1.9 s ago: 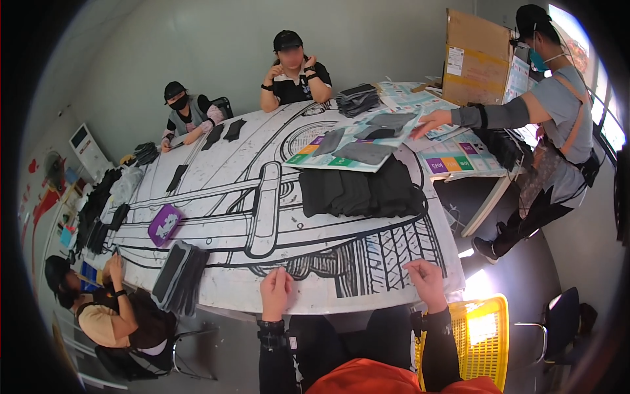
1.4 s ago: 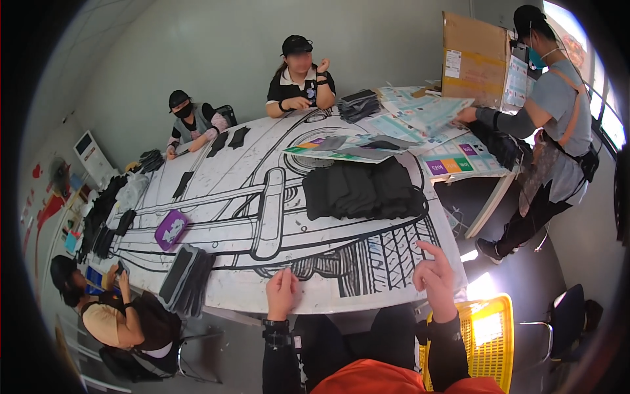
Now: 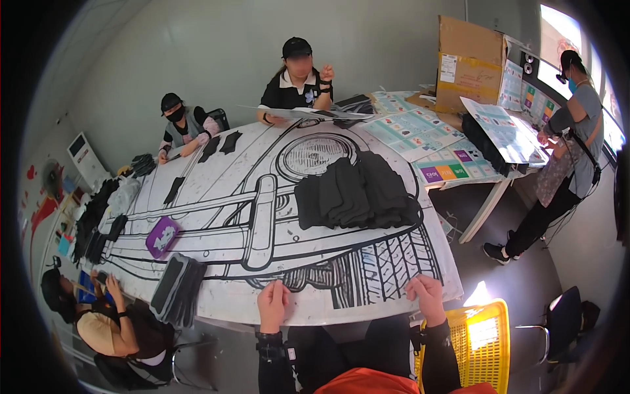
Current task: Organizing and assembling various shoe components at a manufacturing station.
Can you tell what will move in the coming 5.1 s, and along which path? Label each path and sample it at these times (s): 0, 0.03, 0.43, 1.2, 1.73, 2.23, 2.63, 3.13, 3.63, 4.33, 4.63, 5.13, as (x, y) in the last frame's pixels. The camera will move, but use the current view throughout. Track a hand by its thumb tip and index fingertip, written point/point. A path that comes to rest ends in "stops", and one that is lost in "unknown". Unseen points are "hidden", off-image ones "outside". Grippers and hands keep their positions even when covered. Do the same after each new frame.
gray fabric shoe piece: hidden hidden hidden hidden (287, 140) (287, 140) (287, 140) (287, 140) (287, 140) (269, 152) (232, 165) (222, 194)
left hand: (279, 281)/(287, 293) (278, 281)/(287, 293) (278, 280)/(287, 293) (280, 279)/(288, 291) (280, 274)/(288, 286) (280, 275)/(288, 286) (278, 273)/(285, 279) (261, 176)/(239, 177) (290, 152)/(259, 147) (253, 155)/(252, 159) (219, 170)/(216, 169) (197, 184)/(200, 182)

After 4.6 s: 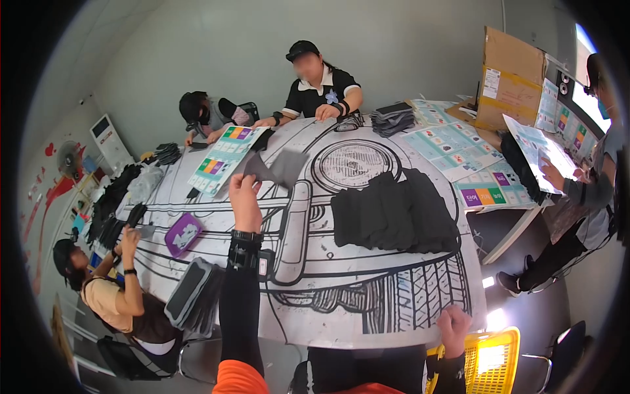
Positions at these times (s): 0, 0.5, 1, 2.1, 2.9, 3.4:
gray fabric shoe piece: (268, 169) (258, 208) (245, 183) (258, 140) (273, 128) (264, 133)
left hand: (252, 174)/(249, 173) (230, 194)/(234, 192) (212, 172)/(217, 167) (231, 112)/(234, 112) (252, 112)/(255, 113) (253, 118)/(252, 117)
right hand: (444, 313)/(443, 320) (442, 302)/(440, 311) (442, 301)/(443, 303) (405, 319)/(399, 311) (421, 313)/(417, 312) (422, 314)/(418, 313)

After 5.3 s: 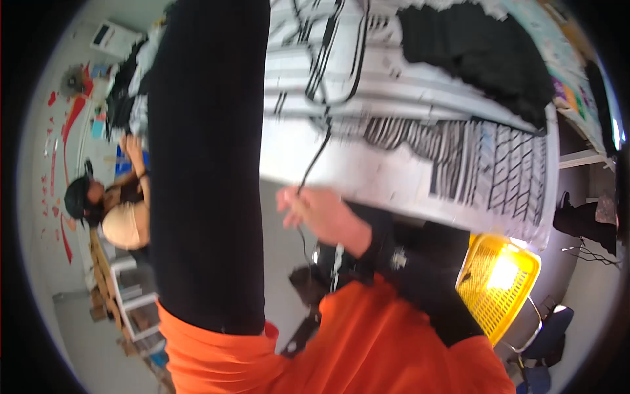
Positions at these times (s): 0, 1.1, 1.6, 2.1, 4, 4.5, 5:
right hand: (289, 196)/(282, 205) (291, 204)/(281, 207) (292, 201)/(282, 205) (290, 202)/(280, 206) (262, 184)/(255, 178) (244, 167)/(239, 156) (283, 238)/(283, 241)

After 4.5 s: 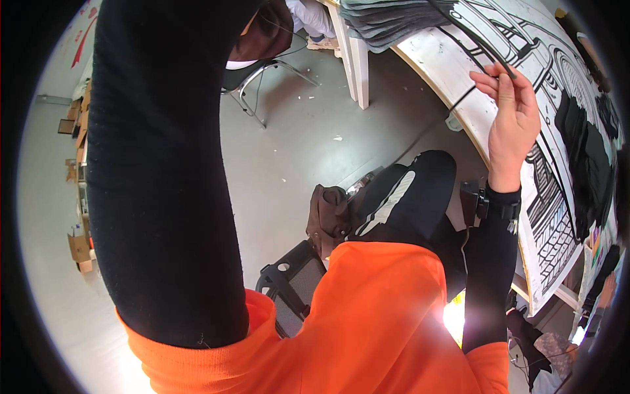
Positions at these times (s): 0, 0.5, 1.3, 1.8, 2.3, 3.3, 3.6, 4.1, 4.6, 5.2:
gray fabric shoe piece: hidden hidden (561, 180) (510, 186) (478, 206) (509, 266) (506, 267) (512, 256) (515, 251) (521, 241)
right hand: (507, 76)/(500, 65) (542, 151)/(523, 151) (561, 253)/(558, 231) (527, 245)/(537, 249) (504, 232)/(516, 245) (524, 279)/(532, 284) (527, 277)/(529, 281) (530, 292)/(539, 271) (517, 281)/(519, 284) (544, 262)/(537, 233)

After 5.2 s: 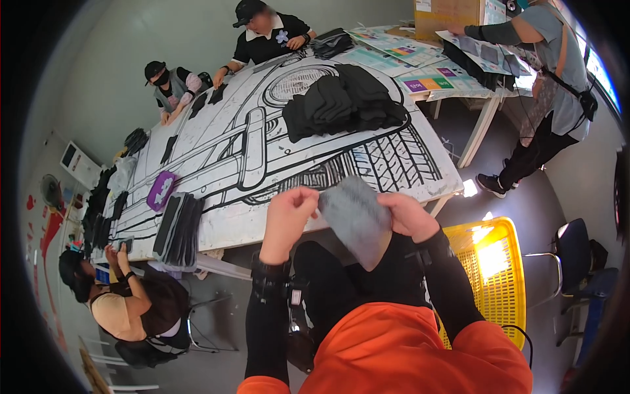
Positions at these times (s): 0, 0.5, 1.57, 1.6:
gray fabric shoe piece: (355, 219) (327, 197) stops
left hand: (314, 196)/(317, 200) (281, 201)/(281, 205) (271, 223)/(272, 215) (271, 223)/(272, 215)
right hand: (377, 195)/(354, 199) (372, 156)/(366, 171) (373, 88)/(385, 85) (372, 87)/(384, 85)

